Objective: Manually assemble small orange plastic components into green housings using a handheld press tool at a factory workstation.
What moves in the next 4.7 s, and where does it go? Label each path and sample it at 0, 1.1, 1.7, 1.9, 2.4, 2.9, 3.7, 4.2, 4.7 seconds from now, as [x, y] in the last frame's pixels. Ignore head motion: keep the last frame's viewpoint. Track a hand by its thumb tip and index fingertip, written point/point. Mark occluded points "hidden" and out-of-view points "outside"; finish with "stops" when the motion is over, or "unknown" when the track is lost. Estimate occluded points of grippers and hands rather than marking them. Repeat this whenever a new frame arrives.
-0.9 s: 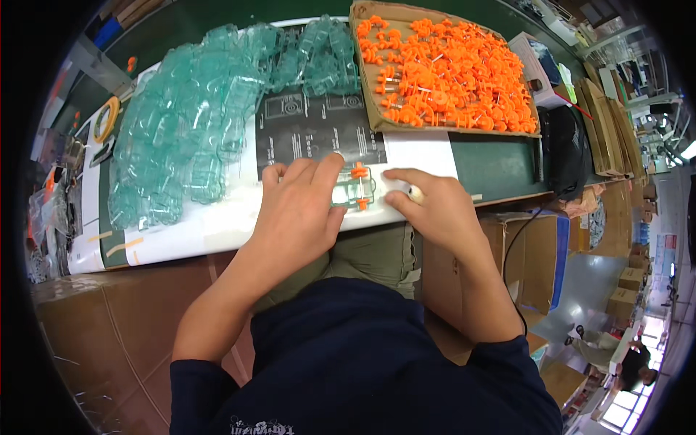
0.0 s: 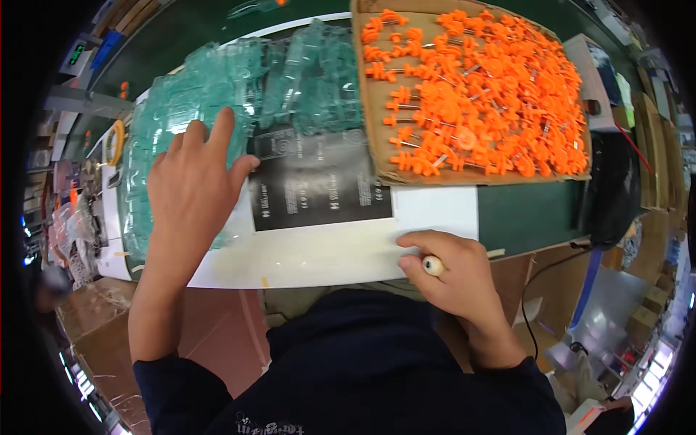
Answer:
white handheld press tool: [433, 265] [553, 153] [422, 219] [406, 299] [414, 300] [426, 276] [404, 249] [414, 270] [386, 274]
translucent green housing: [272, 145] [347, 243] [319, 266] [319, 266] [319, 266] [342, 258] stops
orange wheel axle: hidden hidden [310, 303] [313, 308] [334, 335] [335, 285] [330, 277] [334, 269] [330, 269]
left hand: [234, 154]/[224, 122] [342, 234]/[351, 207] [344, 272]/[340, 234] [349, 285]/[338, 239] [364, 303]/[353, 258] [356, 262]/[360, 227] [355, 258]/[360, 229] [360, 255]/[362, 229] [363, 254]/[363, 230]
right hand: [410, 264]/[408, 245] [530, 108]/[523, 108] [409, 193]/[400, 214] [510, 249]/[463, 294] [561, 316]/[490, 344] [538, 241]/[485, 278] [443, 195]/[419, 242] [465, 228]/[437, 266] [428, 251]/[410, 279]

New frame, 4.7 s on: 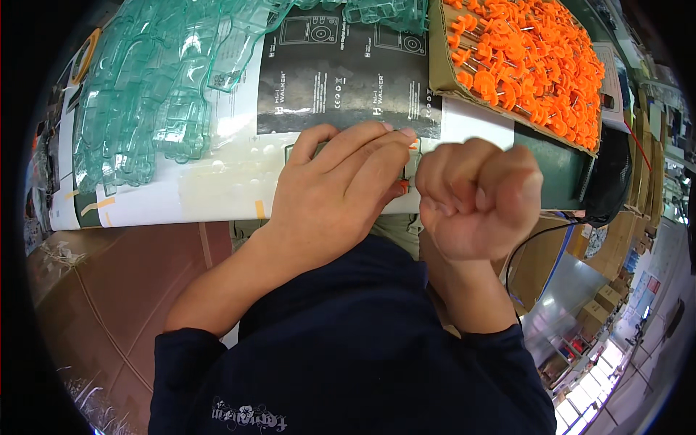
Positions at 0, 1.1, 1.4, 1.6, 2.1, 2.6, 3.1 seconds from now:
white handheld press tool: [462, 192] [487, 194] [487, 194] [491, 196] [588, 126] [559, 107] [522, 91]
translucent green housing: hidden hidden hidden hidden [401, 158] [372, 143] [405, 149]
left hand: [390, 180]/[406, 146] outside [193, 24]/outside [190, 30]/outside [342, 182]/[366, 169] [328, 150]/[346, 125] [390, 170]/[411, 141]
right hand: [534, 164]/[485, 203] [538, 153]/[516, 183] [529, 151]/[507, 184] [529, 153]/[508, 185] [570, 96]/[562, 112] [543, 92]/[544, 89] [504, 86]/[506, 85]

